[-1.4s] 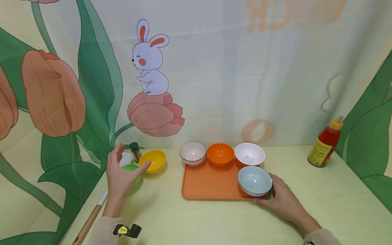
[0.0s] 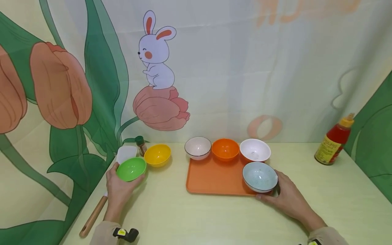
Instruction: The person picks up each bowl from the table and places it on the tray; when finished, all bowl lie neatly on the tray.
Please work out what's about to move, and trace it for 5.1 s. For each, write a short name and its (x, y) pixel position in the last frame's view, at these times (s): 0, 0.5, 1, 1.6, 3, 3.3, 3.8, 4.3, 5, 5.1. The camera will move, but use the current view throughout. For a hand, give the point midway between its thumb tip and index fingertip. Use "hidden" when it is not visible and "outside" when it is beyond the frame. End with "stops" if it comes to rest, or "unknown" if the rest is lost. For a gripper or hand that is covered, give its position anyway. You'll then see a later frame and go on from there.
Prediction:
green plastic bowl: (132, 170) (132, 171) (135, 163) (165, 160) (224, 173) stops
left hand: (136, 166) (136, 165) (140, 158) (169, 155) (223, 167) (224, 169) (223, 168) (213, 157) (179, 140) (175, 140)

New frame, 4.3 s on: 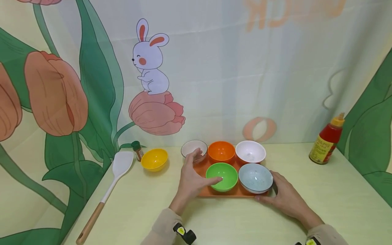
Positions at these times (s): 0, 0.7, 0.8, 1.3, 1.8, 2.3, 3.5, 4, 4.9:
yellow plastic bowl: (155, 161) (155, 161) (155, 161) (155, 161) (153, 160) (153, 160) (156, 159) (158, 157) (179, 163)
left hand: (209, 159) (175, 144) (171, 143) (158, 148) (155, 153) (155, 155) (156, 158) (158, 155) (176, 160)

